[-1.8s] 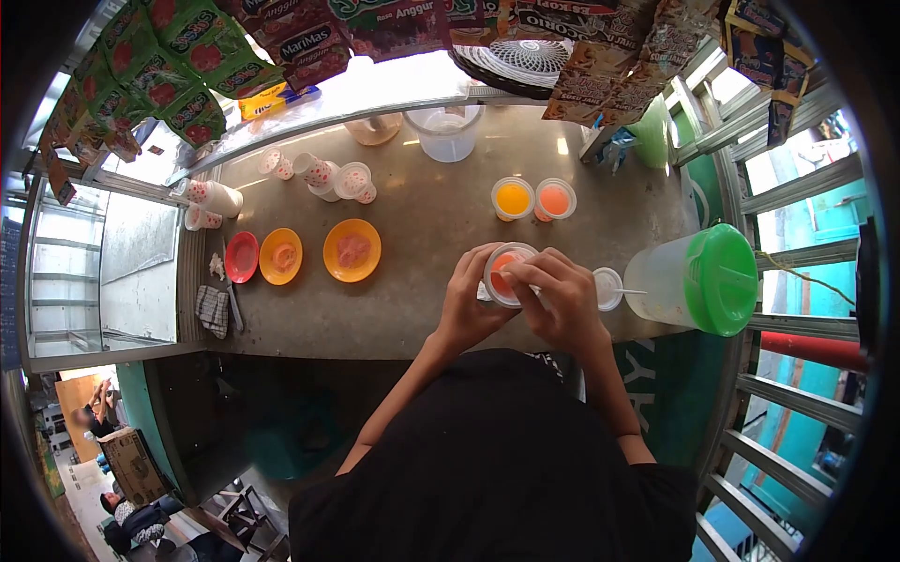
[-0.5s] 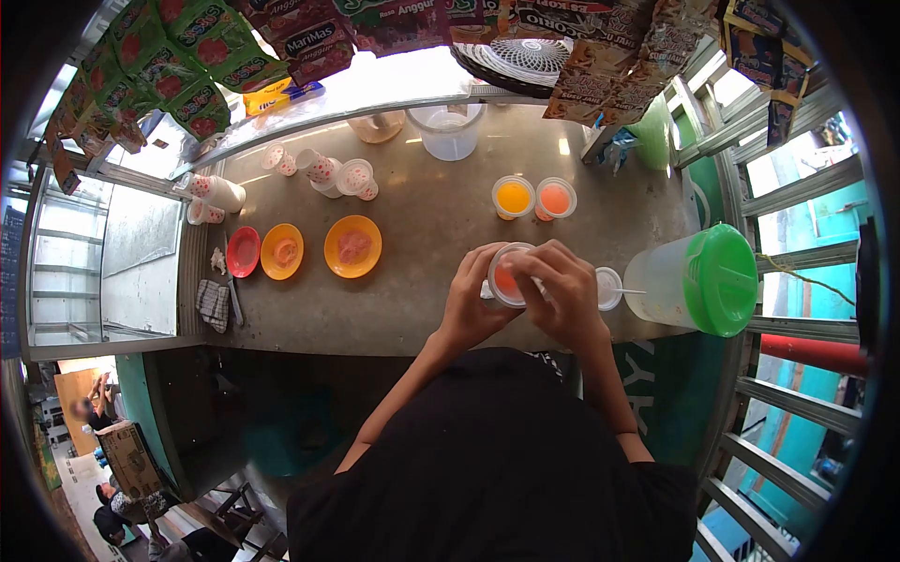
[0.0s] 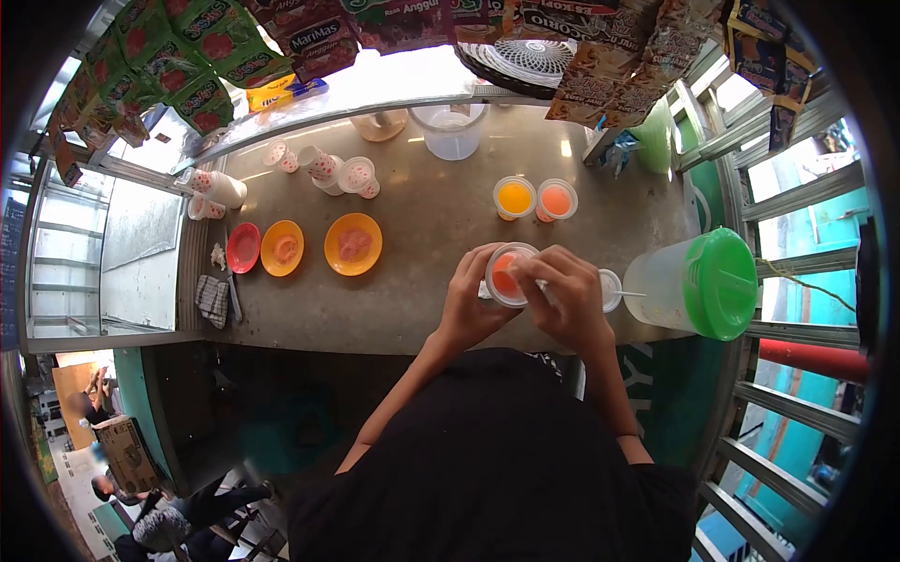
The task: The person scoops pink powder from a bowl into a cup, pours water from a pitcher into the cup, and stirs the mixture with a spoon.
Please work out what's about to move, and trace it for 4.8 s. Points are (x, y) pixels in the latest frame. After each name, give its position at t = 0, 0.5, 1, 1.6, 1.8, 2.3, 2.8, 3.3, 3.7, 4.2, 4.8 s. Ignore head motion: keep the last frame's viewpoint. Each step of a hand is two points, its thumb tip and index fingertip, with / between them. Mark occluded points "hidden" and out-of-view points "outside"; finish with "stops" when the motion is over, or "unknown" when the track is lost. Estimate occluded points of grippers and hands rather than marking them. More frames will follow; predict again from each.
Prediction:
clear plastic cup of pink drink: (512, 274) (501, 280) (490, 287) (519, 298) (531, 293) (560, 284) (564, 282) (553, 286) (548, 291) (572, 292) (573, 293)
white plastic spoon: (506, 274) (493, 298) (466, 287) (498, 297) (506, 292) (541, 286) (548, 280) (536, 285) (532, 292) hidden hidden
whitish plastic cup with spoon: (607, 291) (607, 291) (607, 291) (608, 272) (612, 249) (610, 228) stops
plastic pitcher with green lid: (695, 284) (695, 284) (695, 284) (695, 284) (695, 284) (695, 284) (695, 283) (686, 284) (653, 294) stops
left hand: (523, 298)/(511, 248) (517, 304)/(486, 244) (506, 311)/(486, 265) (530, 322)/(515, 279) (544, 315)/(524, 276) (570, 303)/(552, 266) (576, 304)/(554, 253) (559, 302)/(546, 266) (550, 309)/(544, 271) (574, 310)/(572, 271) (578, 312)/(575, 274)
right hand: (518, 278)/(517, 268) (494, 318)/(510, 286) (581, 323)/(602, 322) (580, 274)/(601, 268) (584, 253)/(606, 248) (588, 301)/(591, 293) (751, 310)/(739, 291) (725, 284)/(726, 251) (668, 294)/(692, 257) (652, 302)/(677, 260) (647, 303)/(672, 264)

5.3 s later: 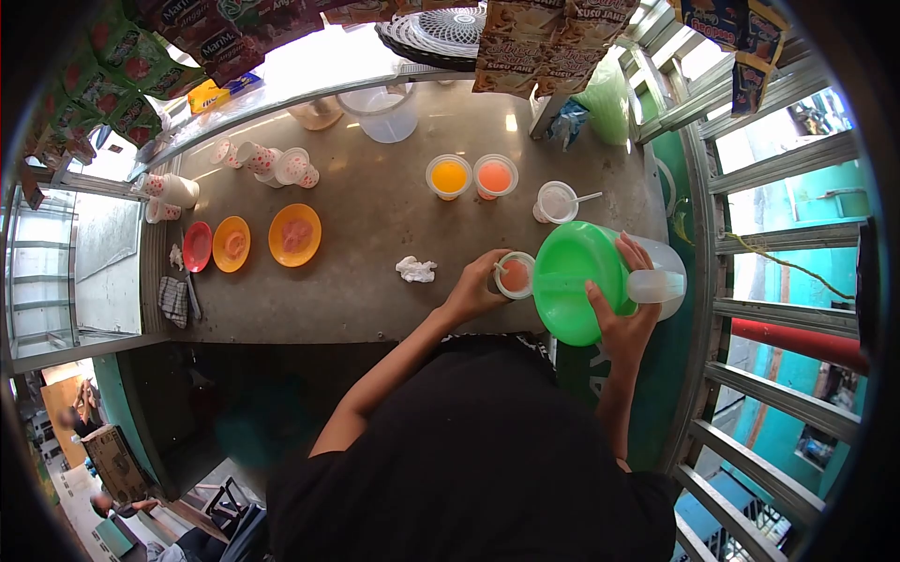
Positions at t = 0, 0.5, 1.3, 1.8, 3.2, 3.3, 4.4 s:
clear plastic cup of pink drink: (513, 275) (513, 275) (516, 275) (529, 272) (479, 265) (478, 265) (489, 264)
white plastic spoon: (501, 267) (499, 266) (500, 266) (509, 261) (487, 251) (491, 254) (497, 260)
plastic pitcher with green lid: (602, 281) (600, 281) (601, 280) (634, 276) (651, 277) stops
left hand: (518, 294)/(514, 254) (515, 294)/(514, 254) (518, 297)/(516, 254) (528, 295)/(525, 246) (488, 279)/(480, 250) (488, 280)/(479, 250) (503, 282)/(491, 247)
right hand: (590, 286)/(618, 243) (594, 284)/(622, 243) (603, 282)/(633, 239) (676, 280)/(680, 240) (490, 243)/(495, 239) (496, 255)/(500, 250) (512, 273)/(510, 264)

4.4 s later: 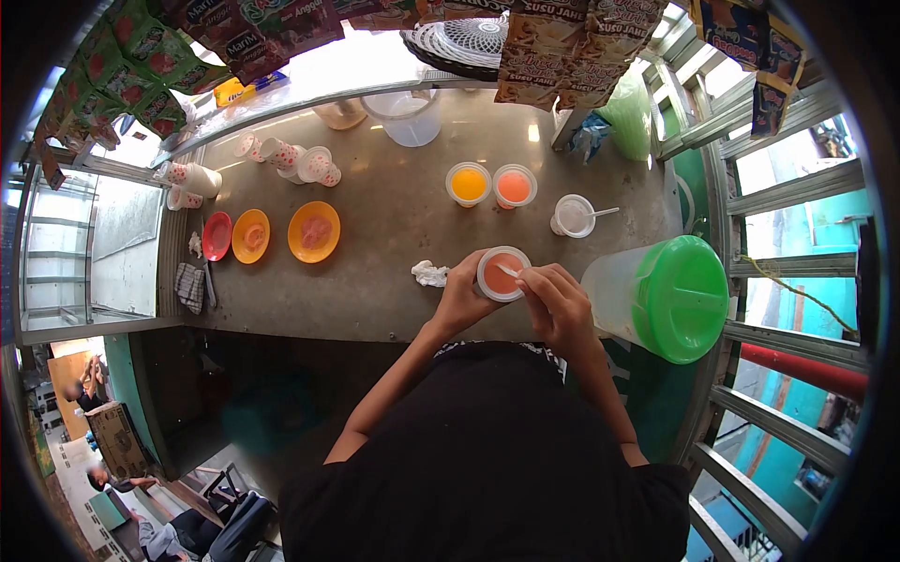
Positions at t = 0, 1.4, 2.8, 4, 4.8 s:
right hand: (523, 285)/(522, 276) (538, 291)/(540, 282) (530, 288)/(530, 277) stops

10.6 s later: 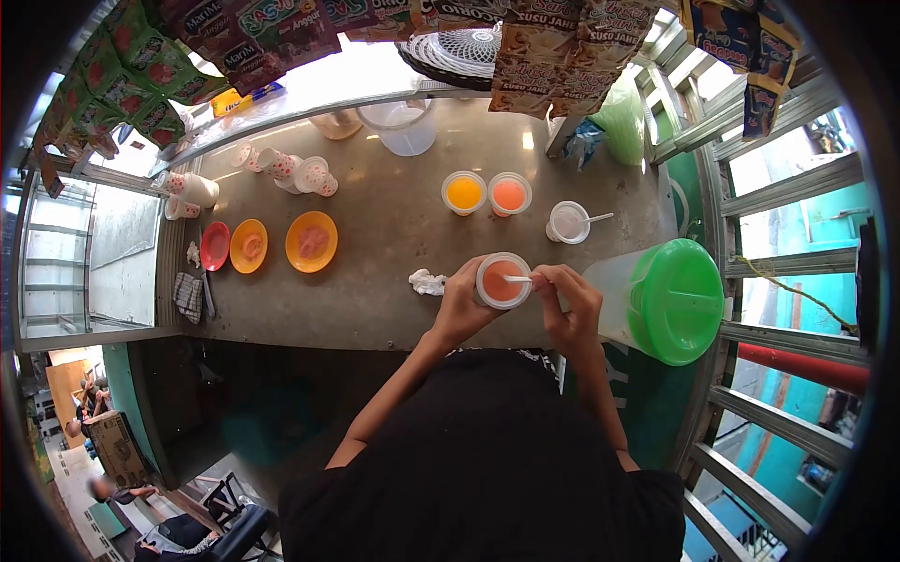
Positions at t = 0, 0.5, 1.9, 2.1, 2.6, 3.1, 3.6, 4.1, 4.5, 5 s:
right hand: (535, 279)/(534, 273) (530, 283)/(528, 278) (555, 286)/(557, 284) (555, 286)/(556, 284) (560, 284)/(560, 282) (562, 281)/(561, 276) (529, 289)/(531, 282) stops

